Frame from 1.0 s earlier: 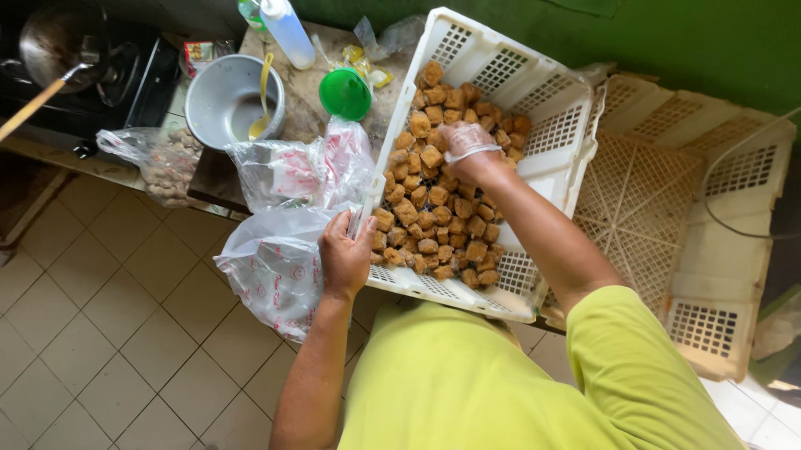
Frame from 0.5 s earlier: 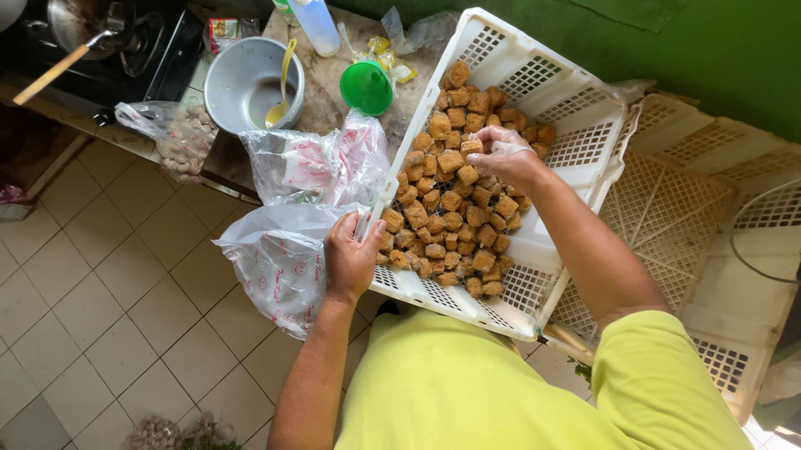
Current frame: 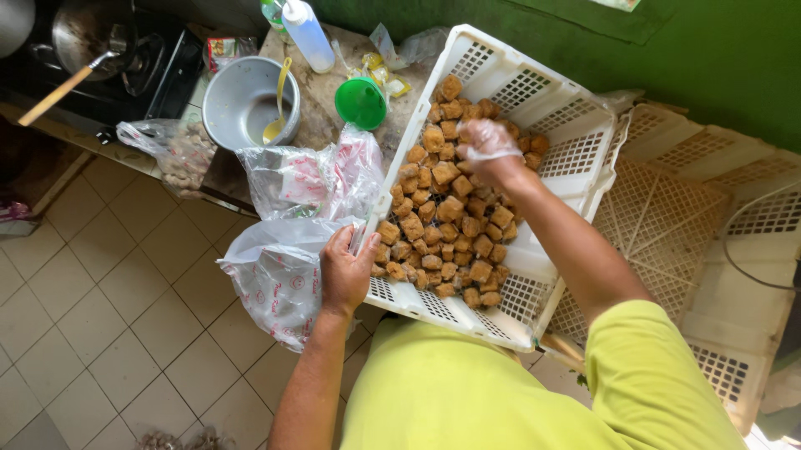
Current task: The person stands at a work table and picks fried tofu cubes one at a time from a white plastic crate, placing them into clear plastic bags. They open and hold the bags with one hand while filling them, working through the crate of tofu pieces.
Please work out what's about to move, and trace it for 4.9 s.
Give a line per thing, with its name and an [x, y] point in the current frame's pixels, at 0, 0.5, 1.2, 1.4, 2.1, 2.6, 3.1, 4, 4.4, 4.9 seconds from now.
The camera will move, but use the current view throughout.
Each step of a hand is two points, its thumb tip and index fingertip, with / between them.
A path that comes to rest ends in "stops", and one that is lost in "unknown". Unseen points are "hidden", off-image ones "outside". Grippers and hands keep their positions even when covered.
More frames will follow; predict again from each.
white plastic crate of tofu: [486, 191] [481, 192] [486, 192] [484, 190] [485, 190] [484, 196] [486, 204] [483, 217] [488, 210] [486, 201]
left hand: [376, 234]/[364, 234] [375, 235]/[365, 233] [375, 236]/[365, 235] [374, 235]/[364, 233] [376, 236]/[368, 234] [382, 234]/[379, 233] [389, 236]/[384, 234] [389, 232]/[388, 227] [387, 234]/[386, 231] [381, 237]/[381, 230]
right hand: [458, 154]/[457, 134] [470, 127]/[469, 110] [451, 117]/[447, 104] [454, 123]/[455, 111] [474, 118]/[469, 112] [593, 279]/[601, 268] [597, 334]/[602, 331] [603, 330]/[605, 327] [602, 333]/[607, 330] [589, 327]/[594, 327]

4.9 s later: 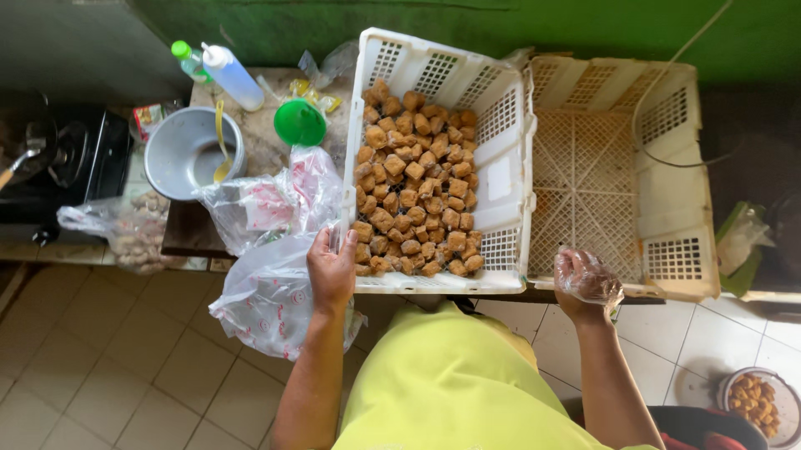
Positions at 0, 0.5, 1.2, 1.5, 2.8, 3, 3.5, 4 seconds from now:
white plastic crate of tofu: [434, 170] [433, 163] [432, 162] [432, 160] [418, 167] stops
fried tofu cube: hidden hidden hidden hidden [376, 223] [406, 186] [410, 165] [410, 165]
left hand: [353, 231]/[351, 226] [348, 231]/[335, 233] [345, 234]/[333, 238] [346, 231]/[335, 235] [352, 229]/[342, 232] stops
right hand: [559, 256]/[563, 254] [501, 171]/[504, 151] [447, 131]/[440, 112] [454, 119]/[445, 107] [386, 230]/[379, 217] [403, 197]/[403, 183] [389, 244]/[377, 231] [394, 208]/[386, 195]

